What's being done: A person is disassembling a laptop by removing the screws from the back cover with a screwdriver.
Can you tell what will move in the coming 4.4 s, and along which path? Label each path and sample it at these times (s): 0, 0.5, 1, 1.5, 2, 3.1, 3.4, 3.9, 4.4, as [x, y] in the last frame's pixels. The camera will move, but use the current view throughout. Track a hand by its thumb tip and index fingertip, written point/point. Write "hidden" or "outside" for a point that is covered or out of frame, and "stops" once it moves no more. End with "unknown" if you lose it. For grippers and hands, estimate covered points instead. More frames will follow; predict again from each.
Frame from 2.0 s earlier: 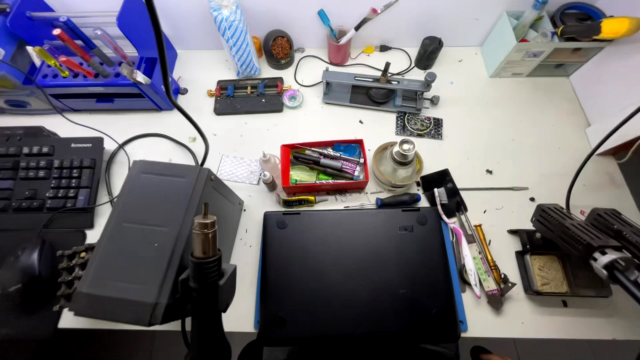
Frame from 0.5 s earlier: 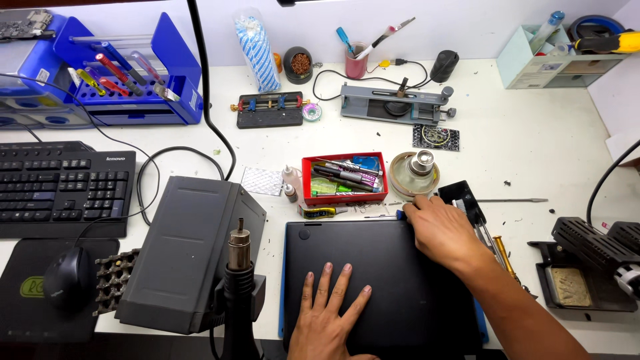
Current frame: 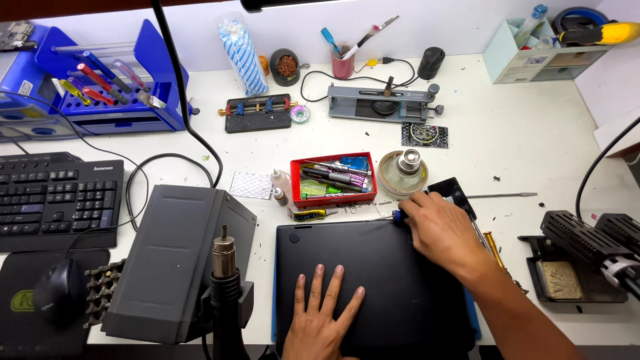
black laptop: [372, 287] [375, 284] [375, 278] [369, 264] stops
blue and black screwdriver: [402, 215] [431, 233] [473, 258] [461, 279] [429, 265] [469, 272] [477, 278] [485, 296] [506, 353]
left hand: outside/[364, 289] [357, 349]/[366, 294] [358, 340]/[364, 296] [353, 326]/[360, 290] [365, 323]/[362, 288] [343, 303]/[346, 273] [350, 298]/[341, 266] [352, 282]/[339, 252] [436, 323]/[436, 289]
right hand: [411, 218]/[408, 213] [431, 240]/[429, 224] [468, 266]/[465, 248] [456, 290]/[450, 271] [430, 273]/[429, 256] [463, 281]/[474, 270] [469, 285]/[473, 266] [475, 310]/[485, 292] [498, 353]/[509, 353]

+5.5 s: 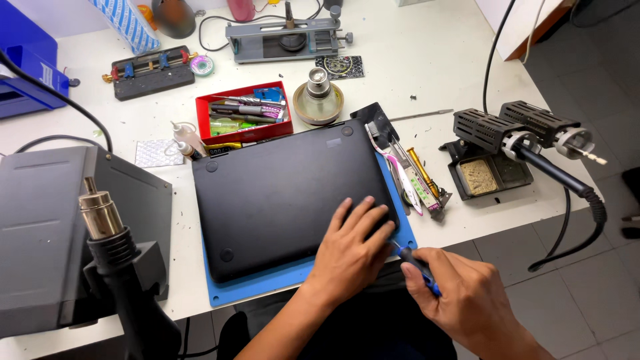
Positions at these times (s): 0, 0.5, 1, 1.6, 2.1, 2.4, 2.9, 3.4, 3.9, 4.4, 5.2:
blue and black screwdriver: [415, 263] [414, 265] [416, 261] [417, 257] [413, 251] [413, 255] [418, 255] [417, 254] [415, 250] [412, 251] [419, 264]
left hand: [390, 242]/[389, 225] [397, 243]/[396, 241] [398, 240]/[395, 239] [397, 242]/[398, 239] [393, 241]/[398, 235] [394, 240]/[400, 234] [374, 250]/[373, 209] [376, 246]/[372, 213] [364, 237]/[367, 214] [355, 237]/[367, 214] [356, 232]/[366, 214]
right hand: [407, 270]/[416, 260] [407, 275]/[418, 257] [423, 268]/[415, 265] [411, 265]/[425, 253] [403, 261]/[418, 253] [399, 276]/[408, 246] [417, 270]/[422, 257] [413, 270]/[424, 252] [414, 260]/[427, 244] [408, 261]/[429, 243] [415, 282]/[436, 274]

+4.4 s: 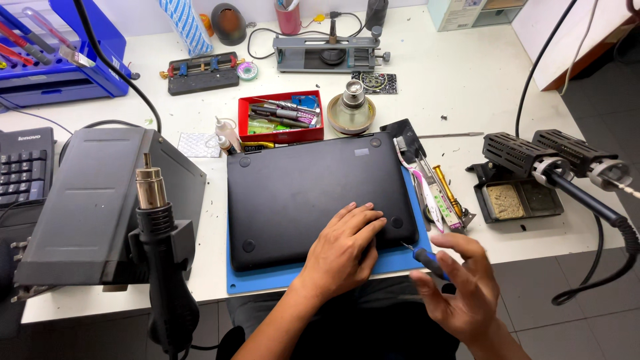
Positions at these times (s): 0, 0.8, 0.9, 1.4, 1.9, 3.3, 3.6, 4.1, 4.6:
blue and black screwdriver: [428, 260] [433, 274] [431, 274] [434, 275] [433, 275] [459, 260] [465, 253] [460, 241] [445, 235]
left hand: [371, 242]/[386, 221] [373, 238]/[385, 221] [373, 239]/[386, 221] [376, 240]/[387, 222] [381, 239]/[387, 222] [391, 235]/[393, 247] [391, 235]/[389, 246] [397, 231]/[388, 245] [403, 228]/[396, 231]
right hand: [422, 271]/[446, 252] [427, 292]/[449, 285] [433, 296]/[449, 291] [435, 301]/[441, 292] [429, 294]/[449, 293] [460, 269]/[503, 256] [465, 261]/[509, 243] [461, 247]/[501, 229] [445, 241]/[484, 215]

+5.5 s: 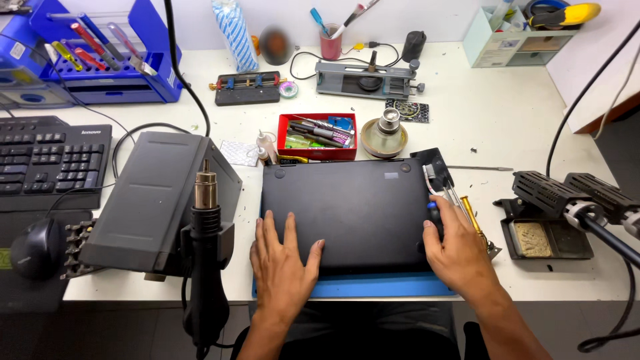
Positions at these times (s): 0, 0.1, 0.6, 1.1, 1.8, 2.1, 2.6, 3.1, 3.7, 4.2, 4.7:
black laptop: [347, 216] [347, 216] [345, 220] [350, 219] [353, 218] [353, 215] [365, 198] [373, 193] [363, 221] [352, 247] [353, 253]
blue and black screwdriver: [435, 218] [434, 215] [432, 211] [439, 204] [315, 153] [314, 152] [367, 117] [452, 129] [468, 206] [476, 257] [462, 261]
left hand: [320, 242]/[290, 214] [318, 240]/[283, 212] [301, 218]/[252, 199] [297, 217]/[254, 195] [290, 217]/[254, 199] [289, 217]/[257, 198] [299, 203]/[260, 182] [310, 210]/[304, 190] [311, 167]/[314, 170] [327, 177]/[325, 194] [332, 182]/[321, 203]
right hand: [431, 224]/[432, 198] [430, 225]/[432, 199] [427, 217]/[429, 194] [434, 211]/[440, 190] [306, 183]/[326, 150] [298, 183]/[323, 157] [337, 135]/[357, 143] [420, 114]/[422, 139] [439, 197]/[453, 187] [447, 251]/[454, 255] [438, 258]/[448, 264]

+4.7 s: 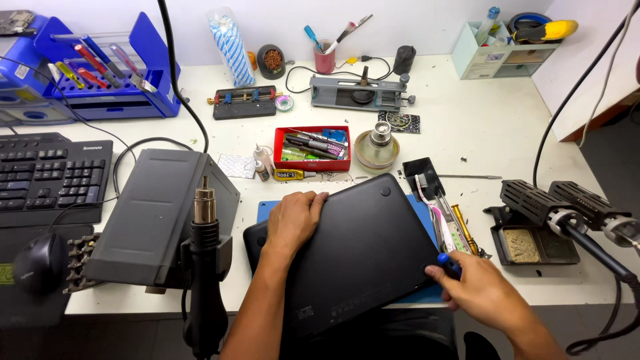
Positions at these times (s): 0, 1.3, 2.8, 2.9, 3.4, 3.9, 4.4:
black laptop: [345, 260] [357, 271] [354, 267] stops
blue and black screwdriver: [450, 266] [407, 219] [357, 169] [356, 170] [358, 169] [357, 169] [339, 167]
left hand: [324, 191]/[315, 211] [346, 206]/[336, 219] [341, 233]/[331, 212] stops
right hand: [427, 264]/[437, 269] [400, 227]/[413, 186] [346, 168]/[349, 153] [345, 170]/[348, 156] [347, 170]/[350, 157] [344, 168]/[349, 157] [327, 175]/[325, 149]

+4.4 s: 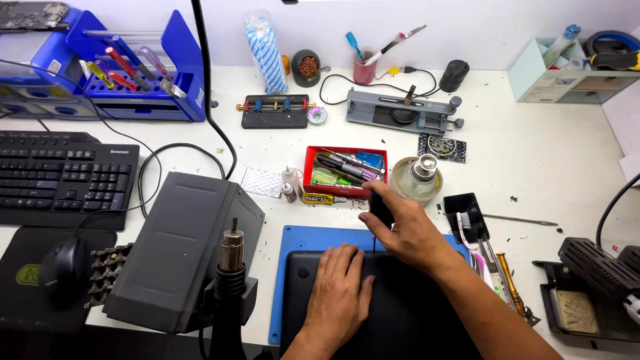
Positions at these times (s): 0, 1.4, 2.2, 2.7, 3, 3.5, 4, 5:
left hand: [372, 277]/[364, 252] [386, 231]/[387, 227] [375, 221]/[383, 216] [381, 236]/[380, 227] [380, 232]/[387, 232] [380, 231]/[384, 233] stops
right hand: [365, 216]/[366, 186] [379, 216]/[372, 190] [370, 204]/[365, 180] [374, 196]/[373, 178] [378, 196]/[369, 180] [375, 197]/[370, 175] [380, 200]/[379, 176] [368, 206]/[374, 177]

